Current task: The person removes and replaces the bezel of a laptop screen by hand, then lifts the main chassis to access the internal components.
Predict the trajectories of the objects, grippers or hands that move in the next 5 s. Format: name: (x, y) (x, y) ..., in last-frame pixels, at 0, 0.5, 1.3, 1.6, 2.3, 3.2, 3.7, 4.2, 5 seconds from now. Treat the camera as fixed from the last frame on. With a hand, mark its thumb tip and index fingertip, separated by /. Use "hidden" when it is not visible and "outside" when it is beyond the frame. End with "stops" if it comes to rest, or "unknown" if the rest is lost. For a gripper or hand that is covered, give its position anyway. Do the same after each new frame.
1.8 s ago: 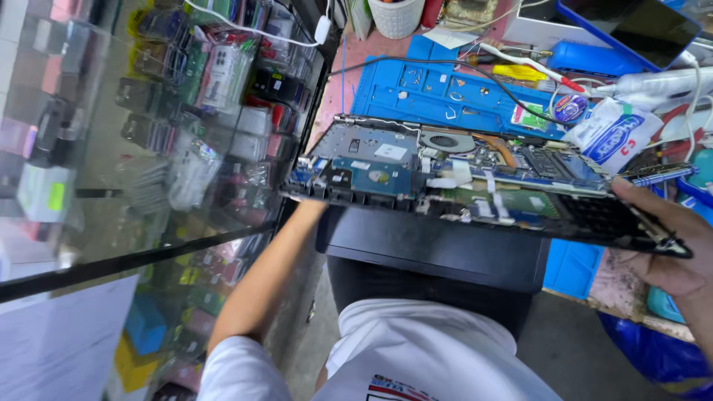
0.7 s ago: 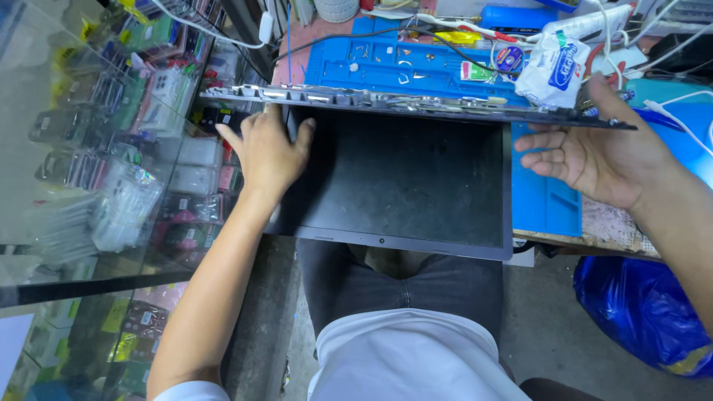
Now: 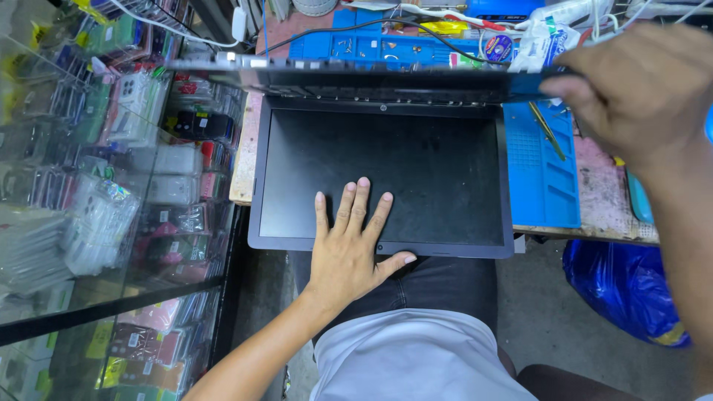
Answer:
black HP laptop: (384, 134) (380, 114) (380, 131) (384, 141) (384, 152) (384, 149) (387, 150) (393, 134) (386, 111)
black plastic screen bezel: (382, 178) (380, 180) (379, 181) (380, 178) (389, 186) (383, 179) (389, 181) (385, 172) (393, 160)
left hand: (412, 258)/(386, 193) (412, 260)/(384, 194) (267, 137)/(253, 135) (271, 137)/(249, 132) (276, 177)/(250, 172) (264, 207)/(244, 203) (269, 208)/(251, 202) (224, 193)/(262, 189) (457, 182)/(421, 128)

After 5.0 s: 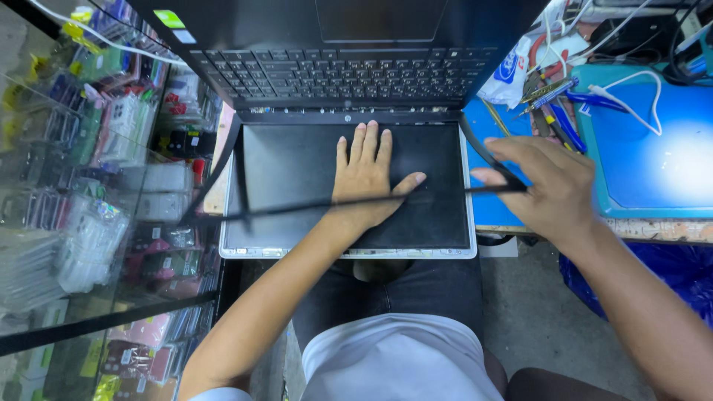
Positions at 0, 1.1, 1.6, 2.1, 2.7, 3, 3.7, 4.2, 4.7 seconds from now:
black HP laptop: (348, 117) (344, 113) (336, 137) (346, 131) (345, 137) (343, 137) (346, 133) (346, 137) (352, 142)
black plastic screen bezel: (351, 162) (344, 170) (341, 200) (344, 193) (348, 197) (348, 195) (348, 196) (347, 199) (347, 205)
left hand: (420, 181)/(383, 132) (398, 250)/(403, 193) (395, 280)/(389, 260) (407, 137)/(408, 123) (398, 141)/(400, 131) (399, 143)/(399, 134) (398, 143)/(400, 134) (386, 141)/(382, 130) (369, 144)/(366, 138)

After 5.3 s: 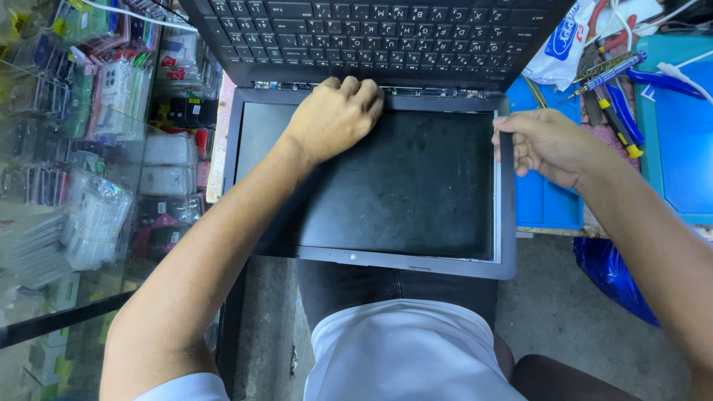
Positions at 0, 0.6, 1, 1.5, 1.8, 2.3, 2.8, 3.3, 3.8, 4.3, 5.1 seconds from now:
black HP laptop: (373, 111) (374, 108) (376, 95) (368, 96) (368, 98) (365, 112) (360, 122) (357, 128) (360, 133) (359, 126) (358, 133)
black plastic screen bezel: (365, 180) (360, 195) (342, 200) (335, 202) (337, 197) (334, 206) (327, 203) (328, 203) (329, 203) stops
left hand: (365, 113)/(370, 97) (360, 118)/(373, 91) (368, 137)/(369, 97) (383, 117)/(381, 81) (388, 114)/(383, 83) (384, 102)/(379, 94) (380, 96)/(370, 100) (373, 93)/(364, 100) (371, 96)/(361, 104) (359, 94)/(350, 98) (358, 96)/(346, 98)
right hand: (501, 120)/(499, 139) (502, 144)/(498, 171) (482, 128)/(496, 128) (423, 105)/(414, 84) (427, 112)/(407, 85) (413, 108)/(401, 92) (408, 112)/(395, 95) (410, 106)/(395, 95) (416, 109)/(392, 96) (414, 107)/(389, 92) (417, 107)/(381, 92)

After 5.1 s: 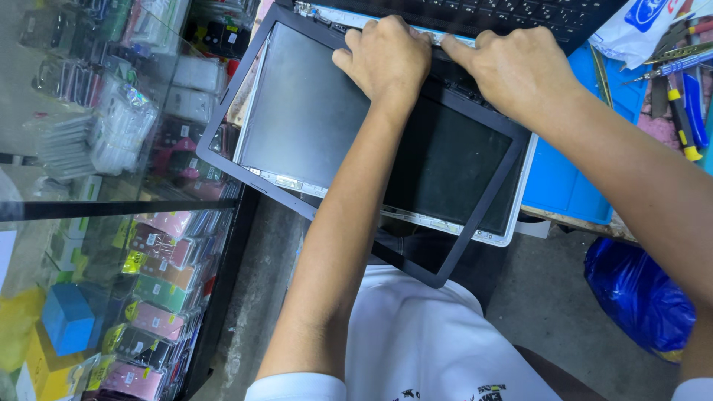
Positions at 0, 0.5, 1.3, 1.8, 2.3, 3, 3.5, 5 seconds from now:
black HP laptop: (410, 78) (408, 80) (420, 67) (422, 63) (423, 65) (426, 66) (433, 67) (446, 68)
black plastic screen bezel: (363, 143) (362, 136) (370, 143) (364, 144) (363, 151) (369, 145) (375, 144) (389, 149)
left hand: (420, 36)/(405, 36) (426, 38)/(403, 38) (436, 52)/(437, 35) (437, 50)/(446, 39) (439, 55)/(449, 45) (440, 51)/(461, 39) (425, 55)/(445, 40) (320, 67)/(329, 22)
right hand: (482, 61)/(448, 35) (479, 64)/(442, 35) (504, 64)/(470, 40) (485, 47)/(510, 46) (470, 49)/(498, 56) (476, 44)/(500, 46) (495, 38)/(516, 37) (505, 222)/(524, 178)

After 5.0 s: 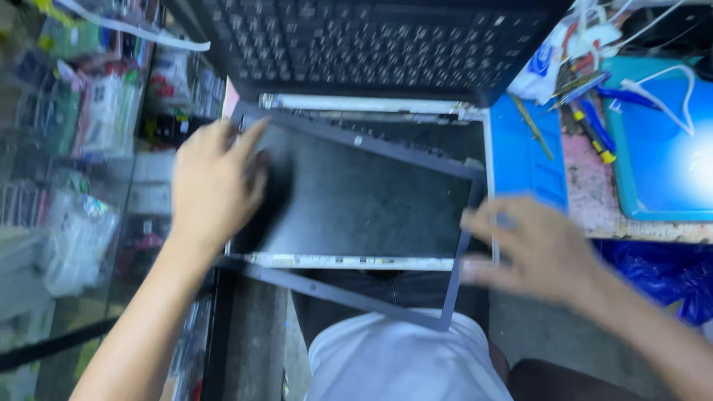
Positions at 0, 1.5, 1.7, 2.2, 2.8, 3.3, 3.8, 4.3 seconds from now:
black plastic screen bezel: (343, 217) (354, 194) (357, 192) (376, 186) (377, 181) (375, 186) (353, 183) (368, 184)
left hand: (265, 159)/(265, 122) (216, 158)/(220, 140) (210, 146)/(231, 133) (233, 138)/(228, 127) (238, 138)/(236, 115) (243, 142)/(229, 124) (235, 132)/(218, 109) (278, 111)/(282, 96)
right hand: (464, 259)/(468, 216) (501, 277)/(485, 244) (501, 269)/(490, 243) (535, 244)/(527, 222) (538, 226)/(529, 203) (520, 232)/(506, 204) (511, 206)/(498, 177) (445, 126)/(440, 103)

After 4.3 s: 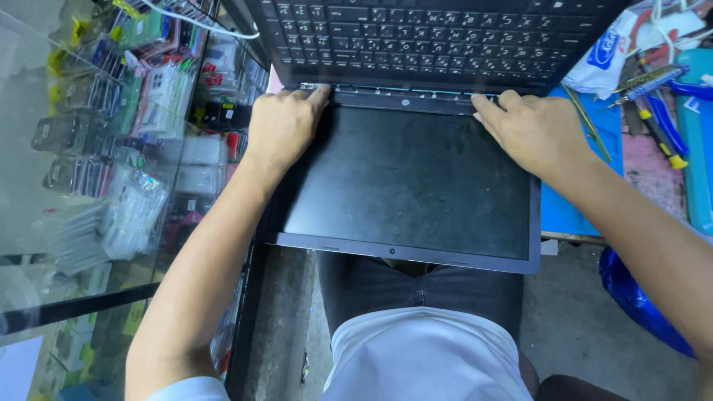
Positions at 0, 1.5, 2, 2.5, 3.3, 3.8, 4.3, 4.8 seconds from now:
black HP laptop: (407, 111) (389, 116) (396, 114) (386, 143) (383, 135) (373, 129) (378, 120) (382, 119)
black plastic screen bezel: (401, 178) (397, 173) (387, 164) (382, 167) (372, 182) (360, 189) stops
left hand: (320, 103)/(324, 88) (282, 123)/(269, 117) (255, 160)/(235, 134) (394, 258)/(399, 251) (433, 268)/(437, 280) (471, 282)/(476, 286) (474, 278)/(479, 286) (482, 278)/(487, 284)
right hand: (485, 123)/(481, 100) (418, 260)/(411, 207) (503, 281)/(524, 258) (449, 263)/(436, 268) (477, 276)/(462, 288) (483, 279)/(470, 291) (489, 269)/(478, 296) (490, 260)/(482, 284)

